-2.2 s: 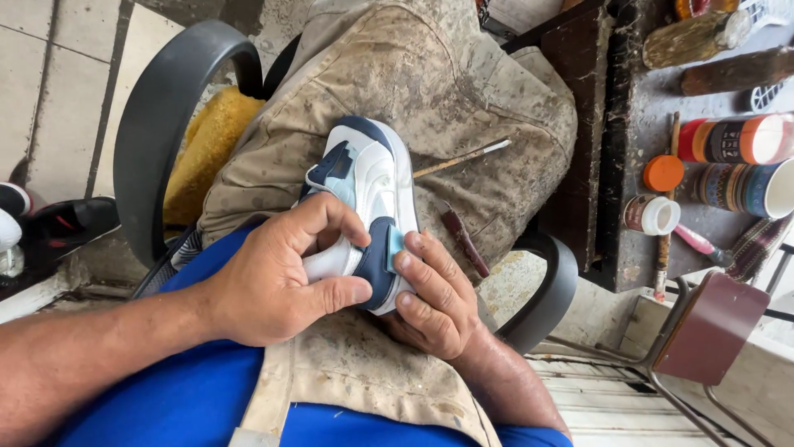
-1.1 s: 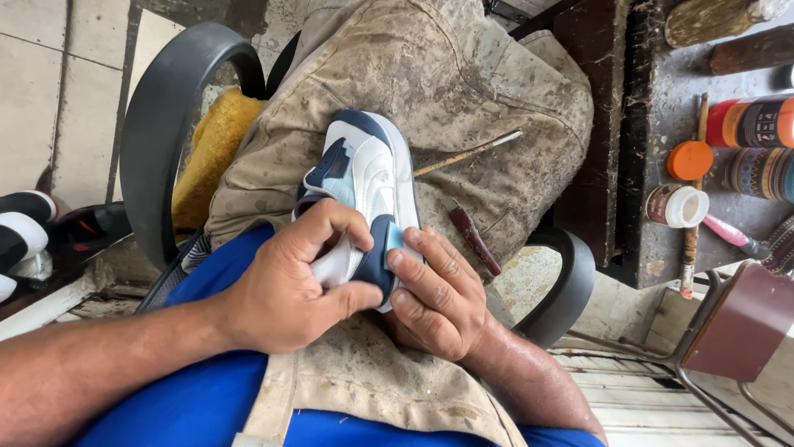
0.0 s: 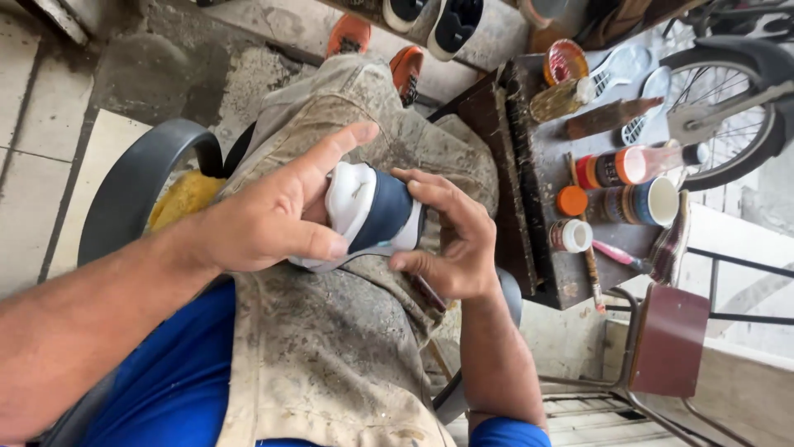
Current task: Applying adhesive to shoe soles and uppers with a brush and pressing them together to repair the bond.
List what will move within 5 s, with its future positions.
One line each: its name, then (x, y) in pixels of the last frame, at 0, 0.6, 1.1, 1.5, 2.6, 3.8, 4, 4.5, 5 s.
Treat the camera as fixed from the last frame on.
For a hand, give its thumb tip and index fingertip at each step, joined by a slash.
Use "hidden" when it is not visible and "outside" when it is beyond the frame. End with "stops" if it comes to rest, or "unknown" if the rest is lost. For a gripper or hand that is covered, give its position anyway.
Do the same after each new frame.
white and navy sneaker with light blue tab: (366, 216) (339, 194) (341, 181) (339, 174) (316, 177) outside outside outside outside
thin wooden glue brush: (392, 206) (392, 206) (392, 206) (392, 206) (392, 206) (423, 175) (428, 182) (479, 218) (470, 213)
left hand: (344, 245)/(373, 127) (320, 190)/(349, 83) (326, 199)/(345, 86) (317, 201)/(326, 91) (299, 159)/(332, 131) outside outside outside outside
right hand: (394, 270)/(409, 188) (381, 196)/(401, 145) (346, 204)/(402, 127) (343, 211)/(388, 147) (336, 200)/(358, 150) (434, 190)/(428, 192) (432, 190)/(427, 179) (445, 232)/(435, 219) (439, 231)/(432, 218)

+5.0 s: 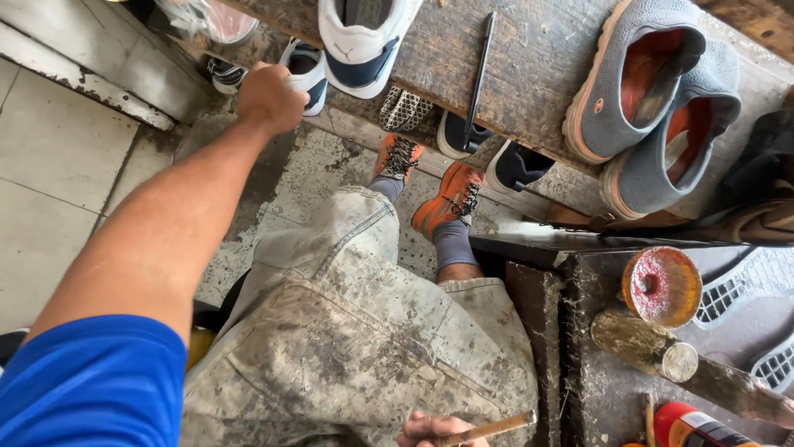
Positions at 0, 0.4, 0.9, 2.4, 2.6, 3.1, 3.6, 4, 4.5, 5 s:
white and navy sneaker with light blue tab: (305, 75) (249, 167) (160, 308) hidden hidden hidden hidden hidden hidden hidden
navy lace-up sneaker with white sole: (519, 168) (519, 168) (519, 168) (519, 168) (519, 168) (499, 208) (415, 323) (376, 349) (387, 314) (364, 317)
thin wooden glue brush: (481, 431) outside outside outside outside outside outside outside outside outside
left hand: (299, 97)/(289, 97) (237, 187)/(235, 176) (141, 366)/(141, 347) unknown
right hand: outside/(431, 422) outside outside outside outside outside outside outside/(408, 415) outside/(375, 421) outside/(387, 420)

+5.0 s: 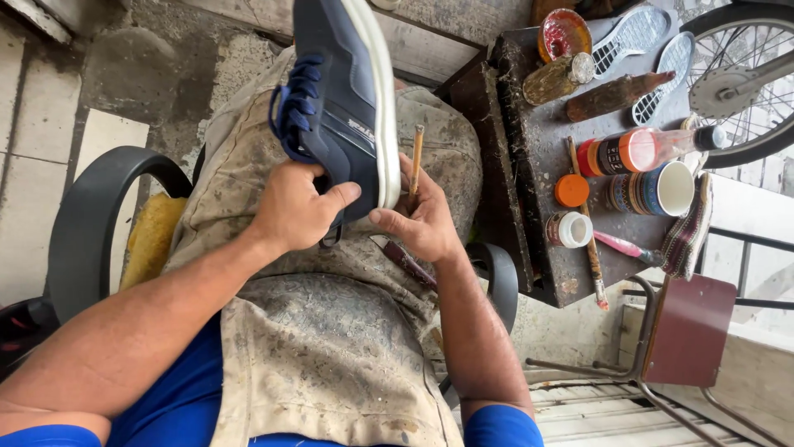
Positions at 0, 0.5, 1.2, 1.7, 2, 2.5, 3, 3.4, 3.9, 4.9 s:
navy lace-up sneaker with white sole: (341, 112) (406, 144) (423, 141) (443, 150) (434, 143) (439, 141) (463, 142) (473, 146) (470, 141) (456, 138)
thin wooden glue brush: (416, 171) (492, 148) (385, 276) (677, 331) (632, 236) (723, 307) (668, 295) (652, 270) (665, 273) (622, 273)
knife with dark red handle: (407, 262) (407, 262) (403, 260) (645, 299) (622, 233) (610, 232) stops
left hand: (358, 183)/(347, 183) (415, 250)/(415, 185) (456, 187)/(451, 194) (460, 188)/(459, 183) (455, 201)/(458, 198) (456, 190)/(459, 196) (483, 208)/(500, 210) (486, 203)/(487, 209) (482, 208)/(486, 208) (479, 211)/(484, 207)
right hand: (365, 213)/(383, 153) (469, 196)/(461, 169) (418, 287)/(417, 280) (625, 333)/(633, 320) (615, 258)/(629, 250) (724, 296)/(679, 274) (623, 268)/(631, 262) (609, 241)/(615, 239) (634, 249)/(639, 251) (617, 258)/(619, 268)

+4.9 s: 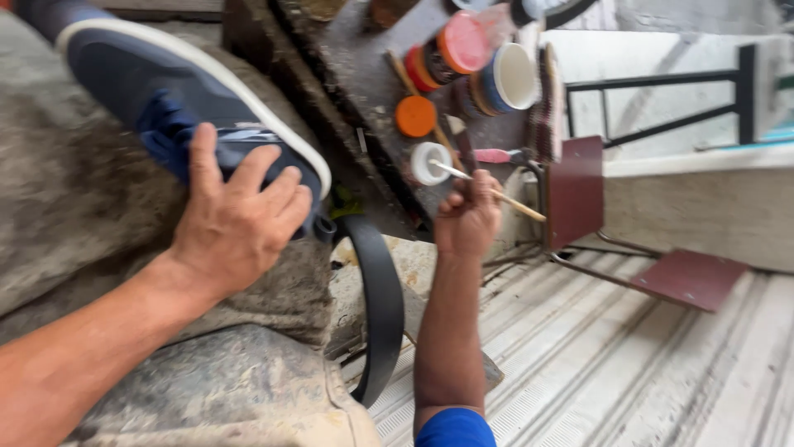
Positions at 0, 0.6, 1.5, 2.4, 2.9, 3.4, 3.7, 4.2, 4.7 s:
thin wooden glue brush: (489, 191) (425, 204) (362, 204) (375, 217) (347, 221) (352, 237) (355, 234) (358, 231) (364, 221)
right hand: (480, 177)/(484, 186) (380, 187)/(394, 185) (315, 175)/(321, 179) (337, 188)/(339, 202) (319, 197)/(317, 208) (328, 202)/(319, 218) (328, 199)/(319, 215) (328, 199)/(323, 210) (329, 191)/(326, 203)

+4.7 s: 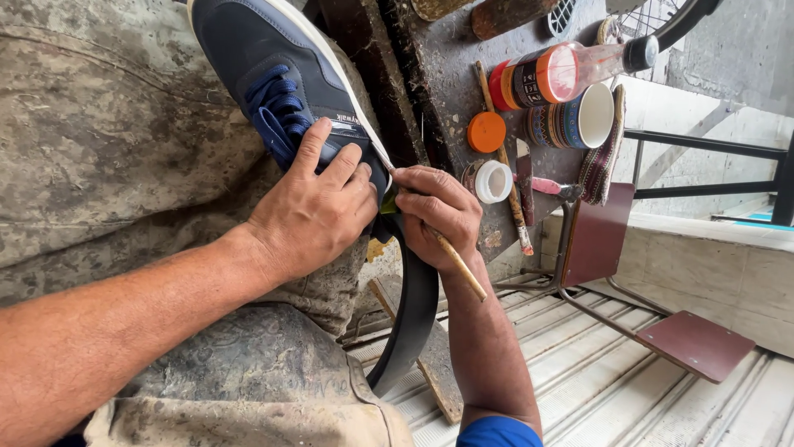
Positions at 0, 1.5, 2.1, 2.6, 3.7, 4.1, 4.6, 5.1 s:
navy lace-up sneaker with white sole: (283, 97) (283, 93) (197, 179) (202, 171) (205, 178) (197, 177) stops
thin wooden glue brush: (434, 231) (433, 237) (316, 224) (306, 207) (302, 210) (254, 285) (243, 307) (335, 217)
left hand: (364, 202)/(363, 192) (359, 196)/(358, 194) (159, 290)/(210, 277) (195, 281)/(202, 232) (215, 274)/(209, 174) (193, 263)/(198, 170) (193, 261)/(208, 170) (204, 260)/(216, 163)
right hand: (407, 193)/(400, 204) (410, 195)/(401, 206) (280, 236)/(270, 225) (250, 251)/(260, 237) (248, 250)/(258, 243) (238, 309)/(248, 225) (246, 316)/(227, 247) (265, 271)/(296, 245)

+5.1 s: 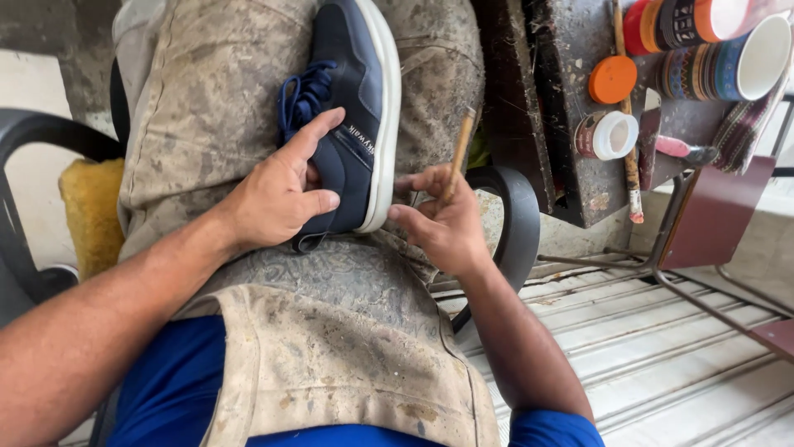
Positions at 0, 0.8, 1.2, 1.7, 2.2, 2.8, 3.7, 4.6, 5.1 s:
navy lace-up sneaker with white sole: (344, 118) (347, 114) (345, 112) (351, 111) (426, 61) (449, 51) (452, 56) (392, 54) (386, 53)
thin wooden glue brush: (455, 164) (438, 149) (448, 152) (438, 157) (591, 87) outside (716, 179) (632, 171) (590, 157)
left hand: (343, 193)/(356, 106) (340, 201)/(344, 112) (355, 195)/(347, 114) (362, 193)/(355, 107) (446, 154)/(485, 118) (518, 118)/(514, 130) (525, 115)/(521, 132) (505, 133)/(499, 134) (496, 134)/(495, 132)
right hand: (389, 209)/(415, 188) (376, 191)/(402, 177) (381, 181)/(404, 177) (382, 189)/(404, 176) (496, 141)/(529, 110) outside/(739, 199) (689, 155)/(697, 162) (589, 143)/(611, 150) (545, 123)/(559, 132)

